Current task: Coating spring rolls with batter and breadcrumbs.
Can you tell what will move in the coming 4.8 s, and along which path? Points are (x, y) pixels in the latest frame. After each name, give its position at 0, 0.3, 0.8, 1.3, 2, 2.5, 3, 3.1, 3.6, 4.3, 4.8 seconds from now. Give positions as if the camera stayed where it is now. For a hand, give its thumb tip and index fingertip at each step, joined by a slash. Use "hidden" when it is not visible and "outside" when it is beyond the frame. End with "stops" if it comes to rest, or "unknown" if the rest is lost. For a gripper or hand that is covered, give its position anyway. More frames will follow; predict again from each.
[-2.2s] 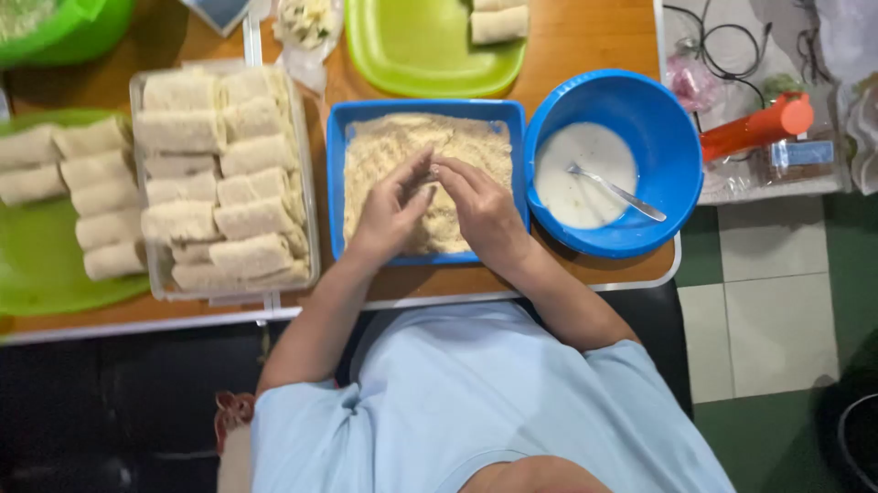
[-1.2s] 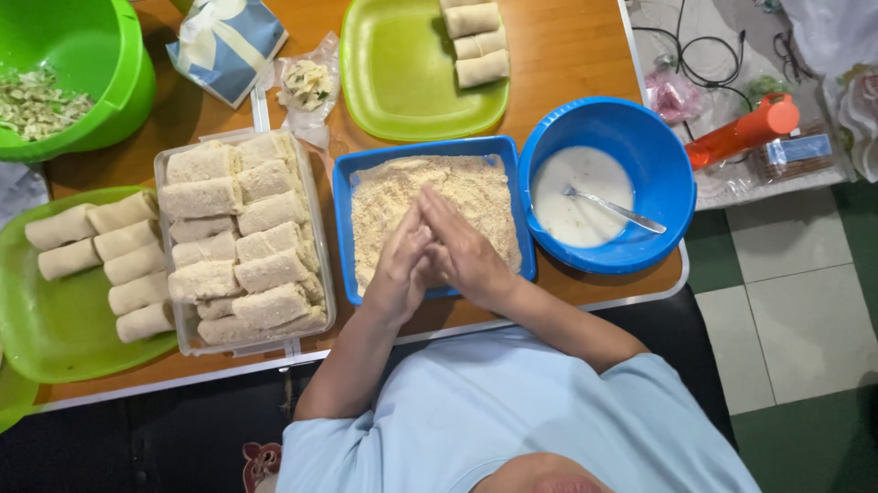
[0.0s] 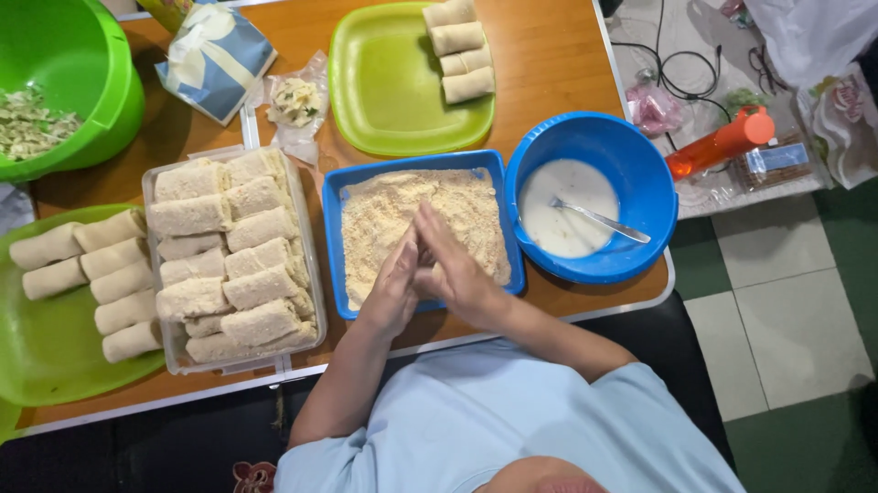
left hand: (406, 246)/(428, 214) (403, 247)/(418, 213) (410, 249)/(416, 213) (420, 245)/(431, 224) (381, 228)/(422, 208) (412, 254)/(428, 212) (442, 254)/(444, 232) (443, 255)/(442, 240) (445, 253)/(444, 233) (428, 242)/(436, 228) (432, 245)/(406, 190)
right hand: (414, 277)/(418, 212) (412, 284)/(415, 215) (425, 257)/(420, 206) (446, 238)/(440, 220) (415, 274)/(407, 212) (434, 250)/(423, 205) (434, 243)/(435, 224) (440, 242)/(441, 232) (443, 239)/(451, 233) (450, 238)/(454, 232) (435, 271)/(420, 235)

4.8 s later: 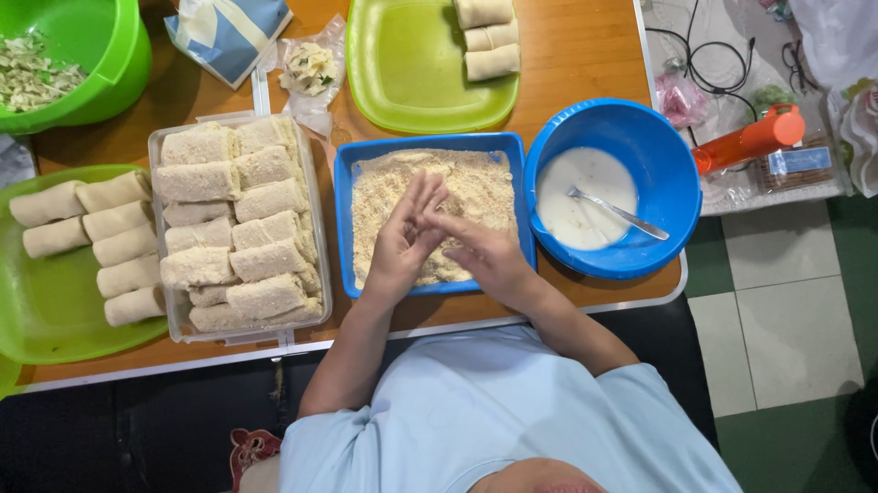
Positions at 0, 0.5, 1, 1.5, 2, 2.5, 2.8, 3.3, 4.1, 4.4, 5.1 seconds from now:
left hand: (444, 228)/(420, 168) (450, 239)/(460, 197) (441, 227)/(444, 222) (419, 248)/(432, 187) (405, 217)/(431, 198) (448, 236)/(462, 217) (457, 244)/(460, 228) (451, 235)/(448, 235) (452, 229)/(453, 225) (423, 228)/(442, 191) (444, 231)/(466, 218)
right hand: (446, 255)/(433, 217) (448, 246)/(453, 238) (474, 228)/(462, 219) (432, 250)/(418, 200) (428, 249)/(416, 204) (455, 231)/(446, 207) (459, 233)/(459, 225) (475, 222)/(453, 208) (470, 217)/(461, 202) (475, 217)/(459, 190) (449, 224)/(438, 203)

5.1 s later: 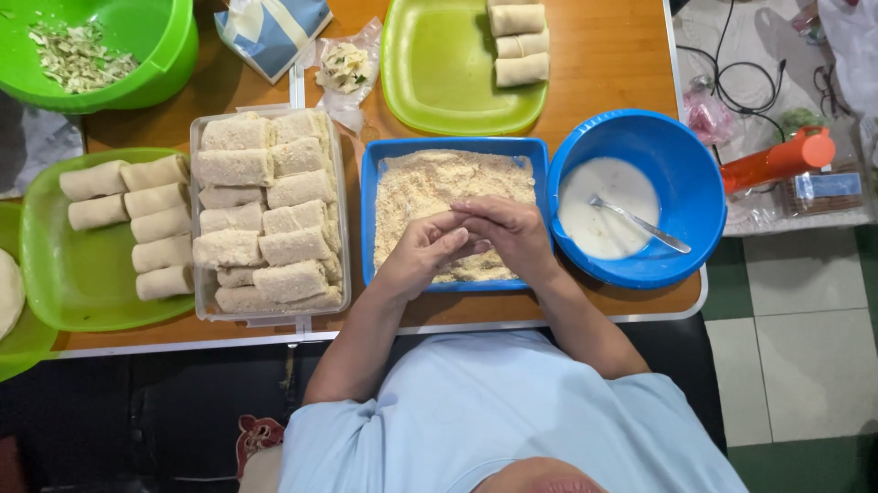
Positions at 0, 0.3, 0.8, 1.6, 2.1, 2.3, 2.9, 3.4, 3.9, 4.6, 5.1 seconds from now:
left hand: (463, 231)/(485, 219) (412, 188)/(464, 175) (406, 205)/(444, 178) (434, 242)/(442, 205) (441, 195)/(445, 191) (442, 187)/(437, 201) (437, 261)/(440, 196) (441, 263)/(448, 191) (436, 216)/(447, 200) (464, 197)/(447, 206) (441, 197)/(447, 183)
right hand: (468, 224)/(459, 203) (433, 262)/(428, 202) (454, 238)/(459, 183) (469, 232)/(452, 217) (464, 195)/(479, 199) (457, 198)/(482, 203) (500, 264)/(498, 210) (474, 263)/(460, 210) (477, 213)/(468, 208) (469, 198)/(483, 201) (487, 199)/(473, 171)

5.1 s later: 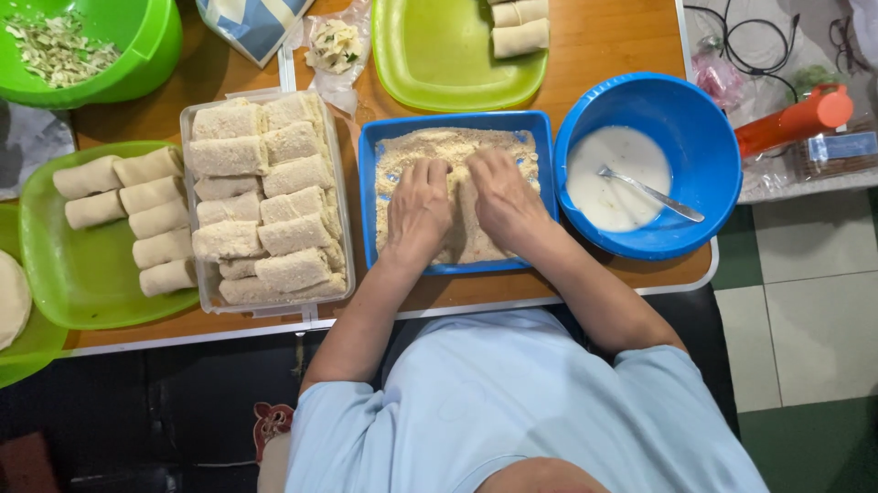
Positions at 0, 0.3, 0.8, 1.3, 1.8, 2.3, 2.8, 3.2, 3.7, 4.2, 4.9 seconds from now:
left hand: (437, 187)/(443, 172) (450, 183)/(416, 143) (441, 178)/(411, 142) (430, 170)/(408, 135) (423, 168)/(394, 127) (449, 210)/(421, 157) (423, 253)/(423, 173) (428, 208)/(440, 163) (430, 176)/(435, 174) (440, 168)/(434, 185) (416, 178)/(423, 150)
right hand: (484, 188)/(469, 160) (478, 177)/(488, 147) (469, 180)/(473, 160) (440, 164)/(449, 133) (422, 156)/(422, 136) (482, 247)/(490, 173) (476, 262)/(476, 176) (463, 226)/(458, 192) (478, 184)/(481, 185) (479, 190)/(475, 187) (456, 236)/(439, 201)

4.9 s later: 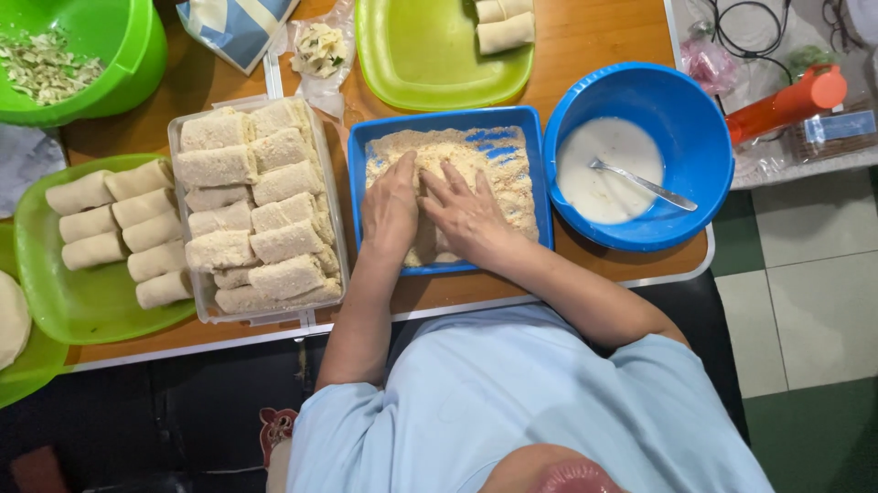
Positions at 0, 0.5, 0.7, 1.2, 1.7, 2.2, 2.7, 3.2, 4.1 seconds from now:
left hand: (402, 178)/(407, 150) (432, 203)/(421, 164) (428, 243)/(423, 180) (397, 192)/(402, 162) (425, 178)/(403, 165) (437, 178)/(412, 162) (437, 176)/(414, 178) (430, 173)/(406, 174) (421, 218)/(410, 170)
right hand: (444, 235)/(426, 200) (475, 191)/(466, 184) (458, 185)/(474, 183) (440, 217)/(439, 211) (419, 250)/(410, 244) (407, 260)/(394, 258) (403, 243)/(393, 234) (451, 248)/(442, 239) (448, 188)/(464, 180)

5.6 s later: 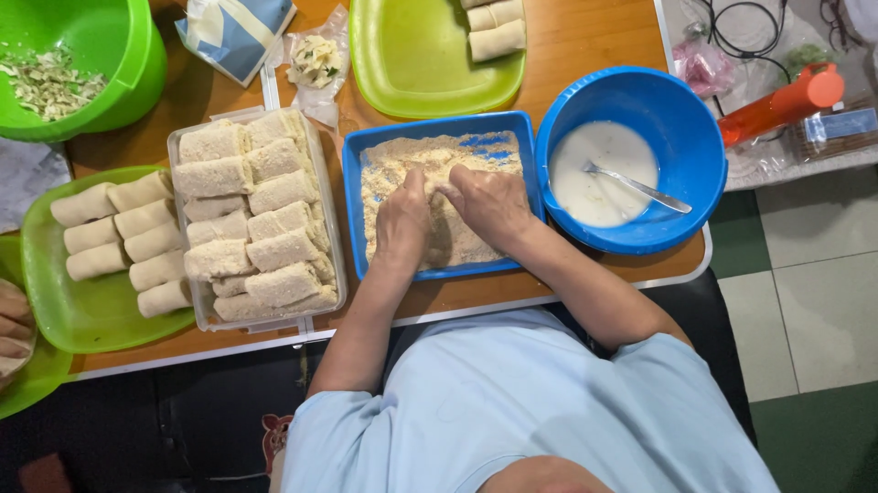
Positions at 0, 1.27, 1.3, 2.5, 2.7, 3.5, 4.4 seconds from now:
left hand: (415, 187)/(417, 184) (421, 183)/(419, 175) (419, 184)/(419, 173) (428, 243)/(412, 175) (412, 259)/(403, 188) (419, 213)/(428, 185) (424, 188)/(409, 176)
right hand: (439, 190)/(463, 191) (457, 179)/(450, 174) (457, 178)/(449, 172) (464, 205)/(448, 176) (477, 251)/(484, 185) (458, 214)/(447, 190) (447, 177)/(458, 157)

